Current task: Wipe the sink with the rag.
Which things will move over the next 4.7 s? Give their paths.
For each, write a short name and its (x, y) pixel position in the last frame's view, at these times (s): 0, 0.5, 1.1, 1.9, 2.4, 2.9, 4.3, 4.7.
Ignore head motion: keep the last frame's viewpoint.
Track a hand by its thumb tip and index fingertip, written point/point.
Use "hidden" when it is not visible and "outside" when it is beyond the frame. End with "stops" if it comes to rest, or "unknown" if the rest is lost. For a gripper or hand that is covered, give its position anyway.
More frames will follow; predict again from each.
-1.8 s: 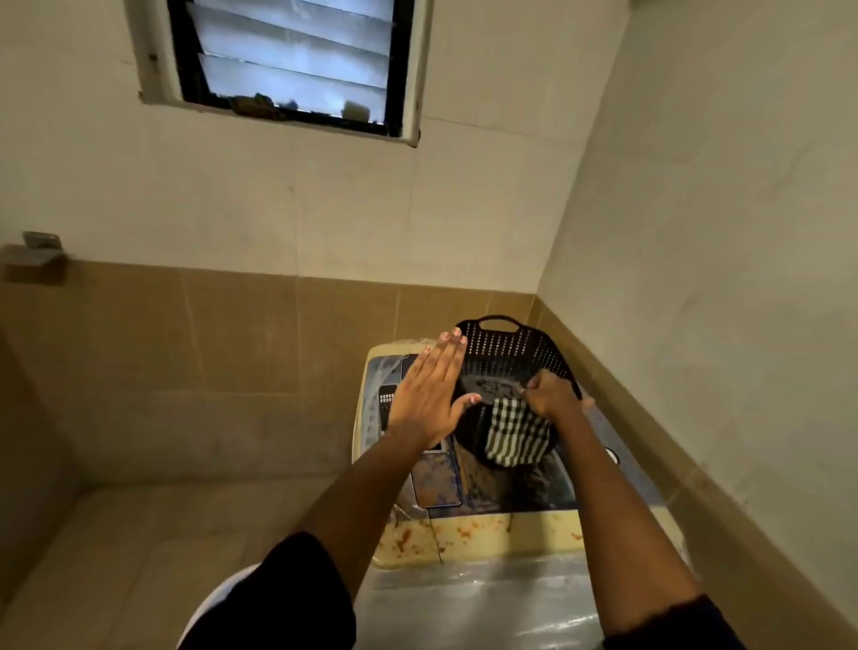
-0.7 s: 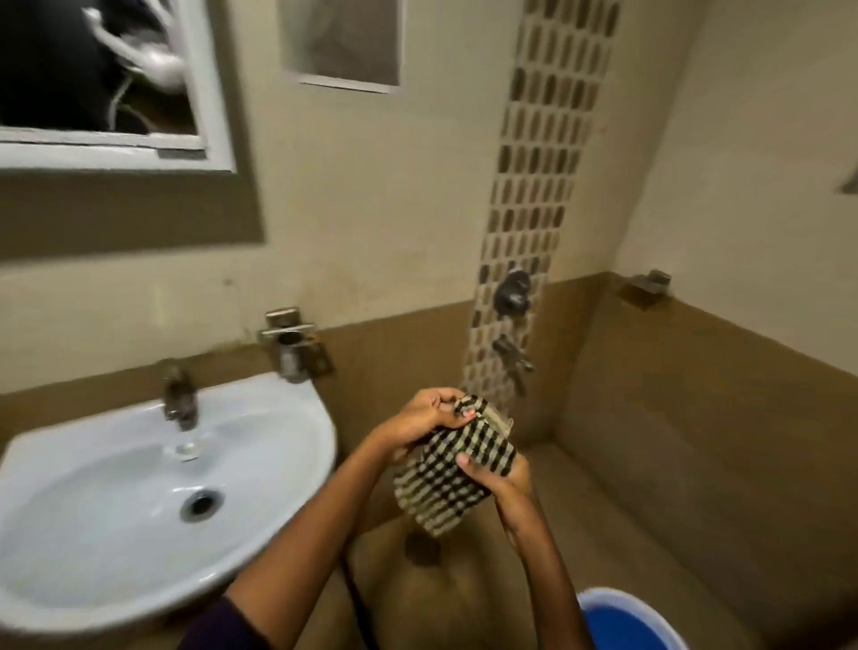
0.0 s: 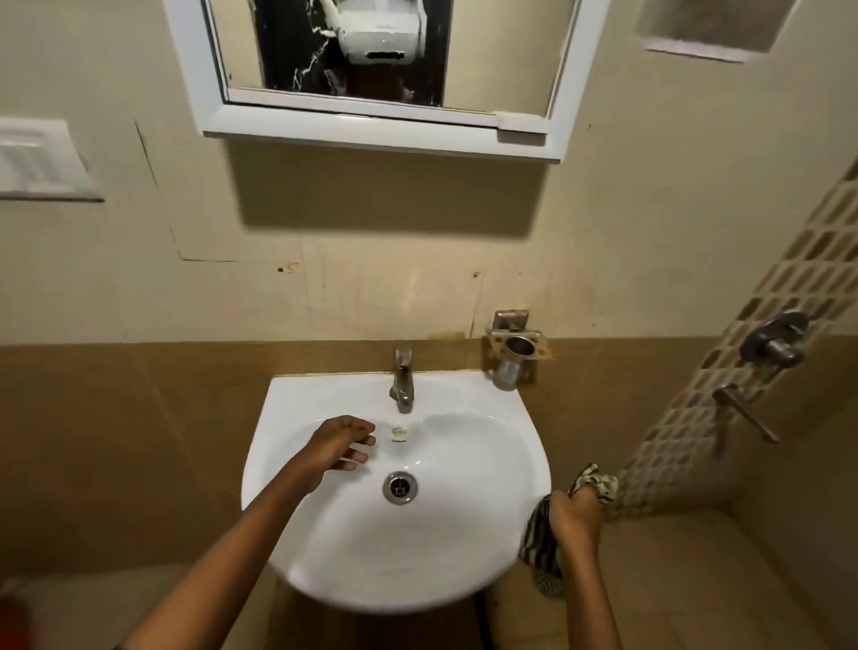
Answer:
checkered rag: (556, 525) (504, 407) (421, 374) (290, 387) (308, 544) (346, 571) (429, 463) (475, 443)
left hand: (365, 429)/(373, 431) (325, 390)/(335, 392) (289, 407)/(300, 405) (241, 417)/(252, 414) (274, 432)/(258, 426) (270, 454)/(254, 426) stops
right hand: (562, 498)/(560, 493) (501, 422)/(519, 409) (406, 404)/(411, 381) (286, 411)/(289, 388) (288, 581)/(296, 527) (331, 608)/(333, 569) (460, 471)/(439, 457) (490, 459)/(471, 443)

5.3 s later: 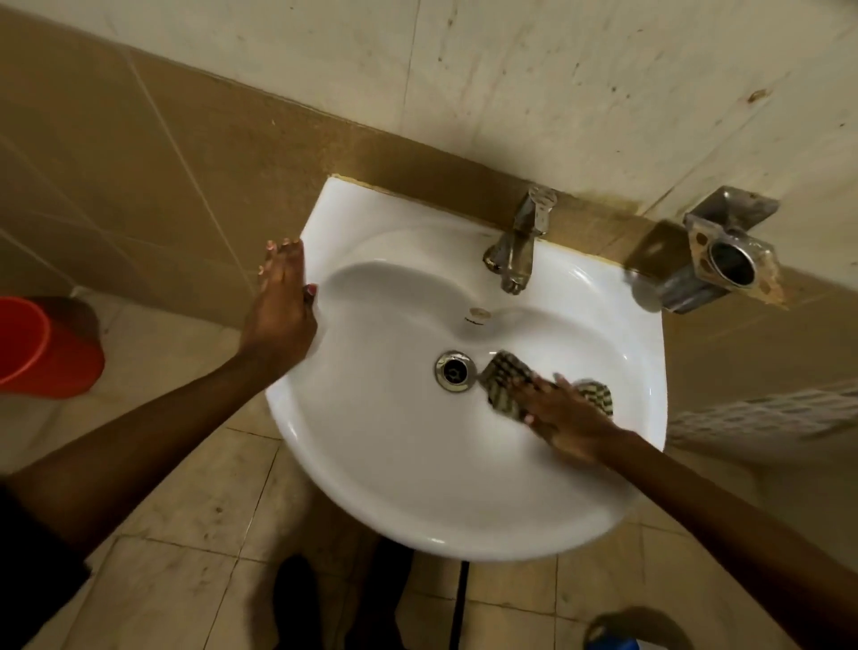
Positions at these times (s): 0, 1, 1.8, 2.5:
checkered rag: (530, 389) (353, 348) (542, 431) (465, 466)
left hand: (303, 285)/(291, 239) (322, 277)/(294, 238) (321, 277)/(292, 239) (358, 285)/(373, 303)
right hand: (534, 415)/(514, 381) (318, 373)/(333, 337) (530, 436)/(517, 397) (486, 452)/(475, 417)

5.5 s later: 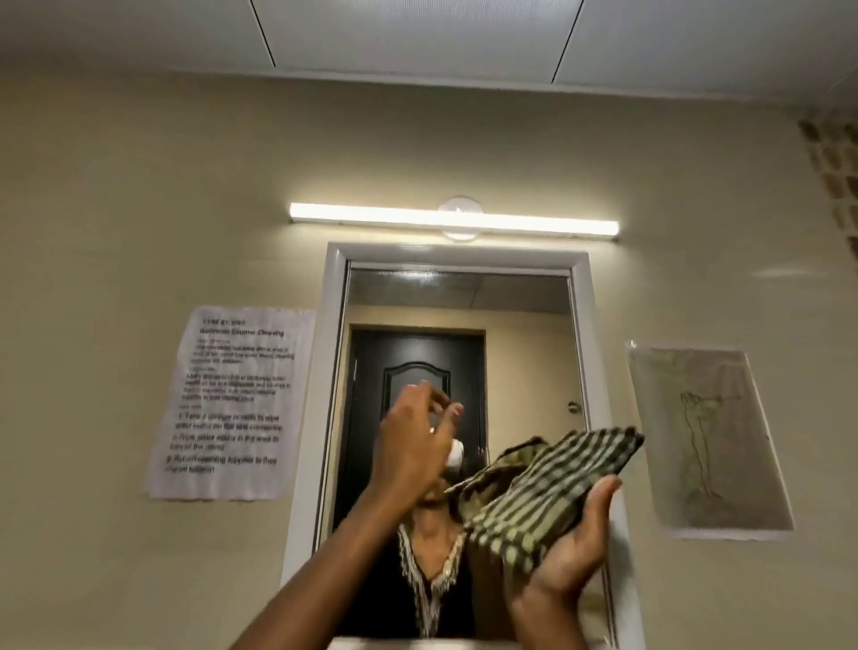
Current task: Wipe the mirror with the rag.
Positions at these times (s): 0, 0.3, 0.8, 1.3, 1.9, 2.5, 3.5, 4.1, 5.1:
checkered rag: (552, 493) (573, 276) (438, 264) (407, 265) (501, 284) (334, 498) (523, 297) (490, 487) (411, 595)
left hand: (460, 407)/(452, 406) (336, 325)/(321, 306) (316, 325)/(304, 301) (303, 332)/(285, 300) (302, 330)/(296, 303) (243, 324)/(276, 316) (323, 329)/(312, 312) (331, 332)/(312, 313) unknown
right hand: (589, 469)/(566, 436) (557, 277)/(581, 248) (405, 262)/(405, 267) (405, 285)/(400, 249) (470, 293)/(495, 263) (352, 529)/(312, 505) (519, 305)/(518, 270) (491, 518)/(462, 482) unknown

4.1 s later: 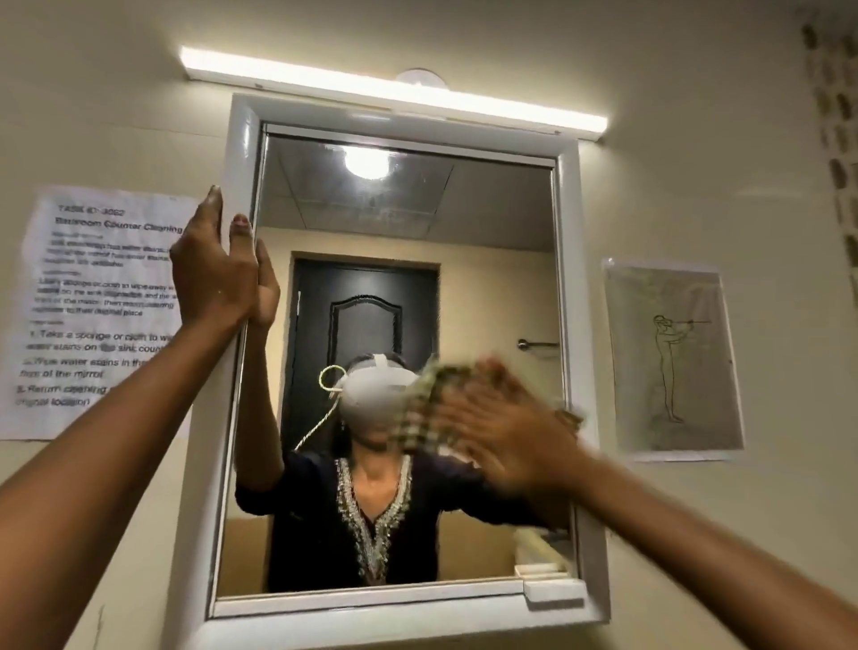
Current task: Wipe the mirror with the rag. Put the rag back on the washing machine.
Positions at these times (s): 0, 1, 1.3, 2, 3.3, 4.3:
checkered rag: (449, 409) (350, 534) (317, 575) (510, 564) outside hidden

